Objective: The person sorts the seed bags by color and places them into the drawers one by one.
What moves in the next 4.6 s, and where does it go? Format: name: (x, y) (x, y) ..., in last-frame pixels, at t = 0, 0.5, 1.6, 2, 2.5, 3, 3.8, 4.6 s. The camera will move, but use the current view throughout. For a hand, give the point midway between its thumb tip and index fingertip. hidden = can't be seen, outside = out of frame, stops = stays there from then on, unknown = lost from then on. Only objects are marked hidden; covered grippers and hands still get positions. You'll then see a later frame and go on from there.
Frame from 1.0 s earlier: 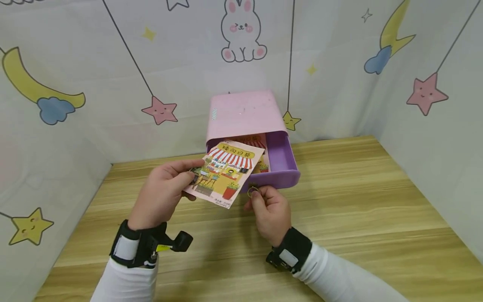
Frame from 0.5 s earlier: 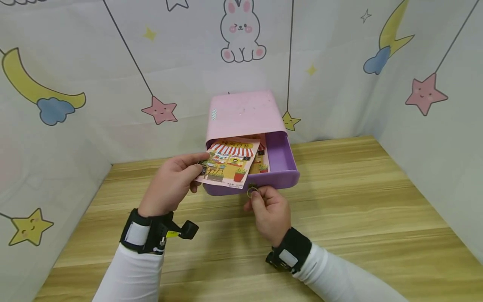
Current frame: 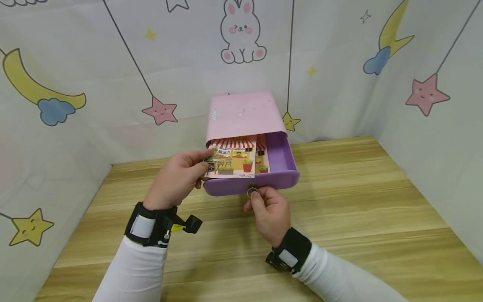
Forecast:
pink illustrated seed bag: (232, 158) (233, 157) (238, 157) (241, 157) (243, 158) (241, 154) stops
left hand: (209, 158) (215, 156) (222, 154) (222, 154) (223, 155) (223, 156) (209, 135) (210, 137)

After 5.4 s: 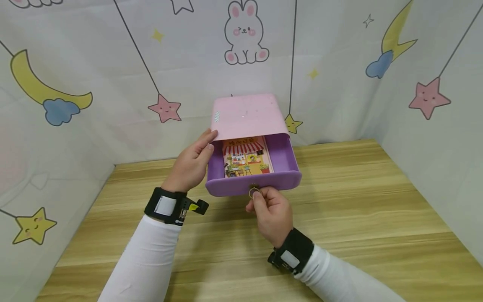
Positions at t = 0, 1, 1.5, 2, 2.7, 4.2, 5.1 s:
purple drawer with ring pull: (254, 179) (253, 172) (252, 166) (252, 158) (251, 149) (250, 144) (250, 144)
right hand: (250, 196) (249, 188) (248, 182) (246, 173) (244, 164) (243, 158) (242, 158)

